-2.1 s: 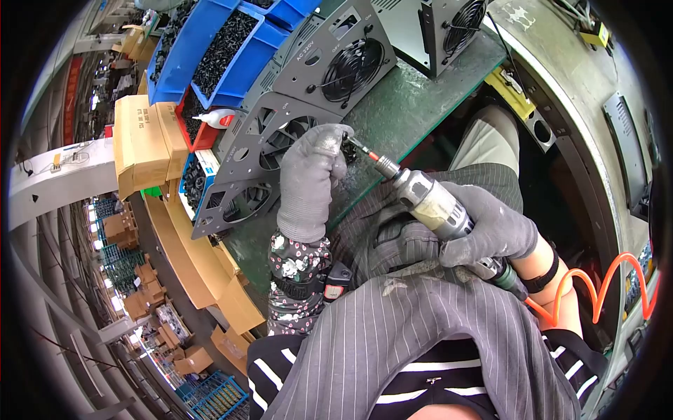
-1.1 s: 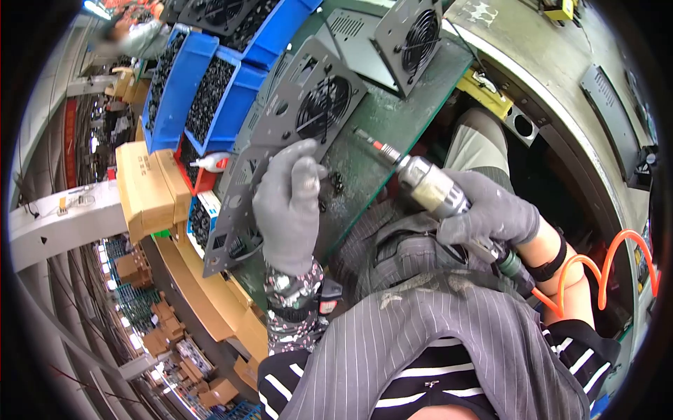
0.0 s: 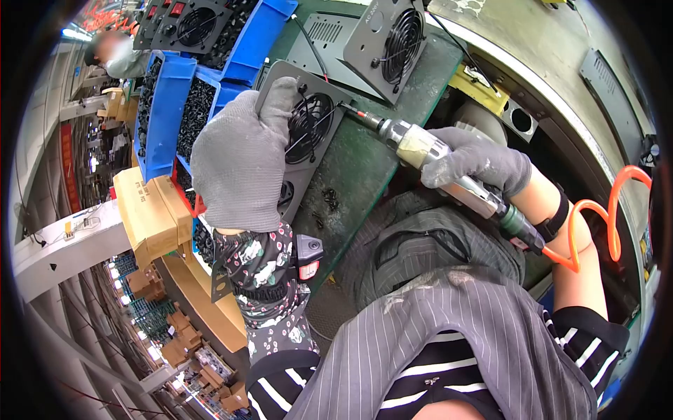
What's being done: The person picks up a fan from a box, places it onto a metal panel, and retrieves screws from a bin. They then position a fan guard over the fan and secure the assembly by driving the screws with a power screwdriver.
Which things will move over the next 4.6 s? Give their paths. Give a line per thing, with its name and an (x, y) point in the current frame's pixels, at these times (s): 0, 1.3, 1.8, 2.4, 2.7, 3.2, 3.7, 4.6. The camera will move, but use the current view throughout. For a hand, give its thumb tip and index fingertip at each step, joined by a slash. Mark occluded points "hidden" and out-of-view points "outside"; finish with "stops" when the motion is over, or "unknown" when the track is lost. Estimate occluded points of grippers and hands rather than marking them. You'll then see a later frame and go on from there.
power screwdriver: (440, 163) (440, 220) (433, 233) (378, 305) (378, 309) (377, 299) (397, 299) (402, 286)
gray metal panel with fan and guard: (307, 118) (343, 150) stops
small black screw: hidden hidden hidden (300, 258) (302, 272) hidden hidden (334, 244)
left hand: (291, 83)/(264, 118) (269, 210)/(242, 177) (325, 210)/(318, 207) (287, 260)/(303, 252) (281, 266)/(300, 257) (284, 255)/(294, 249) (279, 285)/(278, 290) (247, 293)/(234, 291)
right hand: (429, 182)/(407, 164) (432, 246)/(436, 209) (421, 261)/(423, 225) (382, 345)/(374, 301) (382, 346)/(372, 304) (377, 338)/(359, 290) (391, 331)/(378, 285) (408, 320)/(396, 271)

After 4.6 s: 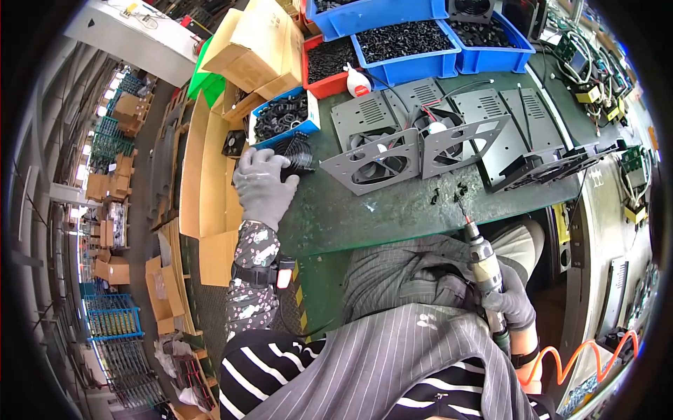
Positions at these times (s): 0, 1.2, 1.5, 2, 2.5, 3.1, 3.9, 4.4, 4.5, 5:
power screwdriver: (487, 275) (494, 290) (508, 279) (520, 257) (525, 230) (517, 223) (518, 221) (515, 220) (514, 219) (508, 220)
round wire fan guard: hidden (351, 215) (427, 173) (467, 176) (471, 148) (476, 113) (474, 101) (460, 107) (455, 109) (449, 111)
black square cooling fan: (439, 131) (439, 131) (439, 131) (439, 131) (439, 131) (439, 131) (452, 97) (452, 126) stops
small black screw: (460, 205) (456, 198) (467, 182) (489, 161) (488, 132) hidden hidden hidden hidden hidden
left hand: (294, 176)/(283, 162) (330, 197)/(330, 187) (405, 176)/(405, 162) (439, 195)/(436, 174) (441, 171)/(449, 141) (398, 108)/(427, 97) (448, 113)/(465, 85) (444, 122)/(455, 116) (444, 122)/(455, 116) (436, 133)/(449, 126)
right hand: (486, 304)/(474, 265) (490, 325)/(475, 281) (508, 317)/(490, 274) (521, 290)/(498, 247) (524, 256)/(505, 218) (522, 249)/(496, 219) (520, 248)/(499, 222) (513, 245)/(497, 217) (511, 242)/(495, 216) (513, 243)/(488, 222)

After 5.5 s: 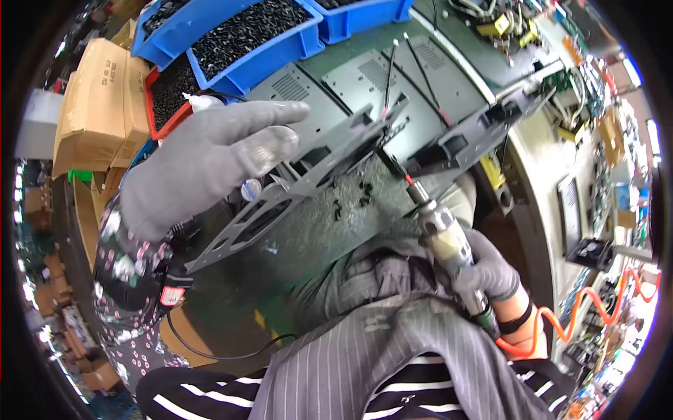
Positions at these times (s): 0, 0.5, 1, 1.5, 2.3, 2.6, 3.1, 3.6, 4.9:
power screwdriver: (450, 250) (435, 218) (428, 234) (435, 271) (454, 236) (457, 243) (454, 264) (440, 295) (415, 274)
gray metal panel: (342, 152) (360, 133) (366, 136) (363, 145) stops
round wire fan guard: (366, 150) (381, 137) (365, 154) stops
black square cooling fan: (334, 145) (353, 130) (356, 142) (361, 151) (361, 151) (361, 151) (361, 151) (361, 151) (368, 156)
small black screw: hidden hidden hidden hidden hidden hidden hidden (339, 205) (322, 171)
left hand: (292, 152)/(306, 125) (330, 159)/(300, 136) (332, 153)/(298, 136) (306, 189)/(268, 143) (370, 171)/(363, 154) (367, 172)/(357, 172) (350, 242)/(357, 214) (328, 227)/(346, 207) (331, 152)/(293, 131)
right hand: (455, 286)/(427, 243) (438, 237)/(412, 214) (431, 264)/(398, 235) (439, 315)/(413, 275) (458, 270)/(428, 225) (460, 275)/(431, 233) (455, 291)/(431, 254) (444, 341)/(414, 294) (409, 316)/(398, 276)

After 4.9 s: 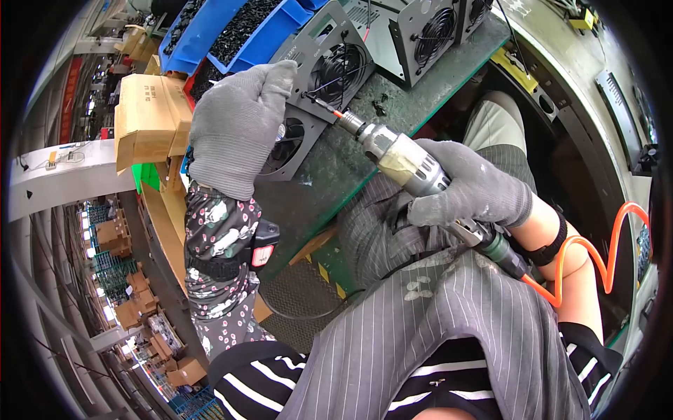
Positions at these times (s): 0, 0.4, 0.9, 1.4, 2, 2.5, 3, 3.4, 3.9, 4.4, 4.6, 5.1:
power screwdriver: (416, 171) (410, 168) (398, 169) (461, 177) (468, 179) (461, 182) (443, 200) (427, 177) (410, 168) (441, 174) (457, 175) (461, 178)
gray metal panel: (326, 63) (327, 63) (328, 69) (320, 63) (320, 63) (320, 63) (320, 63) (320, 63) (348, 46) stops
left hand: (292, 70)/(278, 74) (288, 68)/(284, 69) (292, 70)/(284, 74) (319, 120)/(310, 94) (379, 123)/(383, 110) (334, 134)/(345, 125) (331, 134)/(349, 141) (288, 122)/(277, 119) (313, 44)/(274, 80) (319, 57)/(300, 41) (363, 112)/(358, 96) (377, 108)/(372, 98)
right hand: (412, 216)/(405, 183) (407, 211)/(395, 175) (392, 199)/(395, 207) (454, 214)/(442, 179) (466, 207)/(447, 175) (472, 225)/(441, 189) (449, 245)/(428, 212) (420, 214)/(417, 182) (396, 192)/(396, 178) (435, 209)/(421, 176) (452, 209)/(442, 176) (459, 209)/(453, 178)

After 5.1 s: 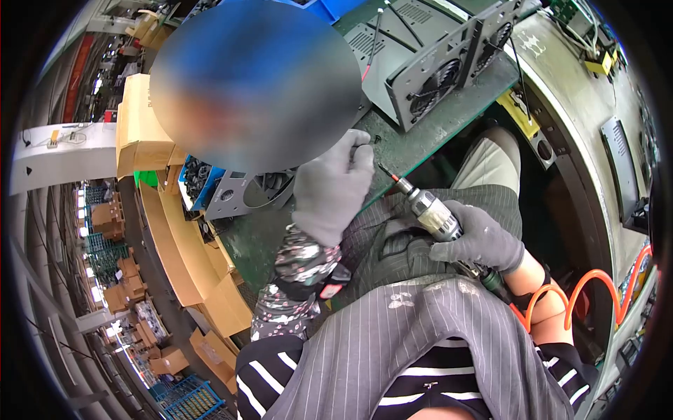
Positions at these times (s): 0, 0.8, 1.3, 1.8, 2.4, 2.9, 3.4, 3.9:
power screwdriver: (442, 223) (440, 230) (443, 179) (445, 193) (457, 198) (458, 207) (430, 251) (412, 260)
gray metal panel: (341, 92) (341, 92) (341, 92) (336, 111) (310, 106) stops
black square cooling fan: (324, 113) (324, 113) (324, 113) (337, 122) (320, 114) stops
small black screw: hidden (350, 164) (371, 104) (371, 111) hidden hidden hidden hidden
small black screw: hidden hidden hidden hidden hidden (373, 151) (338, 198) (324, 215)
left hand: (366, 150)/(362, 137) (342, 147)/(357, 159) (319, 76)/(288, 63) (344, 68)/(295, 102) (372, 145)/(363, 128) (368, 151)/(365, 146) (338, 197)/(334, 186) (321, 214)/(321, 206)
right hand: (434, 254)/(434, 220) (439, 277)/(424, 235) (434, 210)/(429, 181) (430, 220)/(421, 195) (448, 236)/(442, 198) (450, 239)/(444, 204) (435, 302)/(412, 255) (413, 305)/(398, 263)

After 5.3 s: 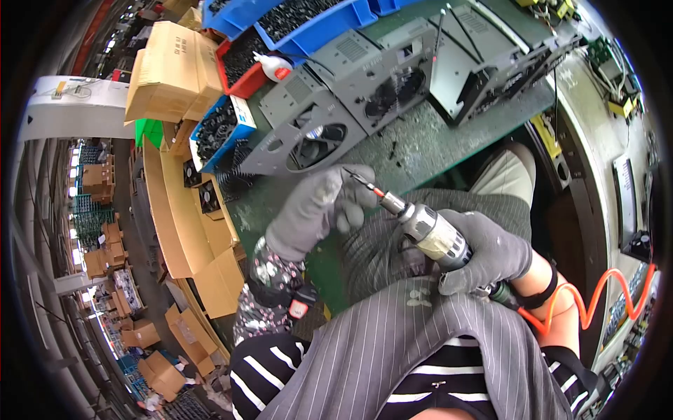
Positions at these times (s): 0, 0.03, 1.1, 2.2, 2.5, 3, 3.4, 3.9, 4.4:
power screwdriver: (443, 240) (445, 232) (452, 254) (442, 274) (436, 269) (434, 262) (439, 230) (429, 210) (429, 214)
gray metal panel: (305, 140) (305, 140) (309, 184) (318, 163) stops
round wire fan guard: hidden hidden hidden (283, 262) (300, 243) (320, 230) (332, 188) (339, 164) (348, 161)
small black screw: (346, 170) (351, 158) hidden (353, 212) (339, 205) (340, 198) (346, 148) hidden hidden
left hand: (338, 173)/(367, 176) (335, 177)/(358, 179) (315, 219)/(302, 206) (273, 263)/(269, 248) (294, 253)/(284, 236) (318, 250)/(302, 234) (328, 223)/(319, 199) (313, 223)/(317, 213) (312, 183)/(312, 176)
right hand: (441, 291)/(424, 243) (445, 285)/(426, 236) (454, 295)/(422, 235) (444, 328)/(424, 264) (436, 317)/(413, 257) (435, 308)/(413, 258) (446, 283)/(415, 222) (434, 259)/(414, 208) (432, 265)/(414, 208)

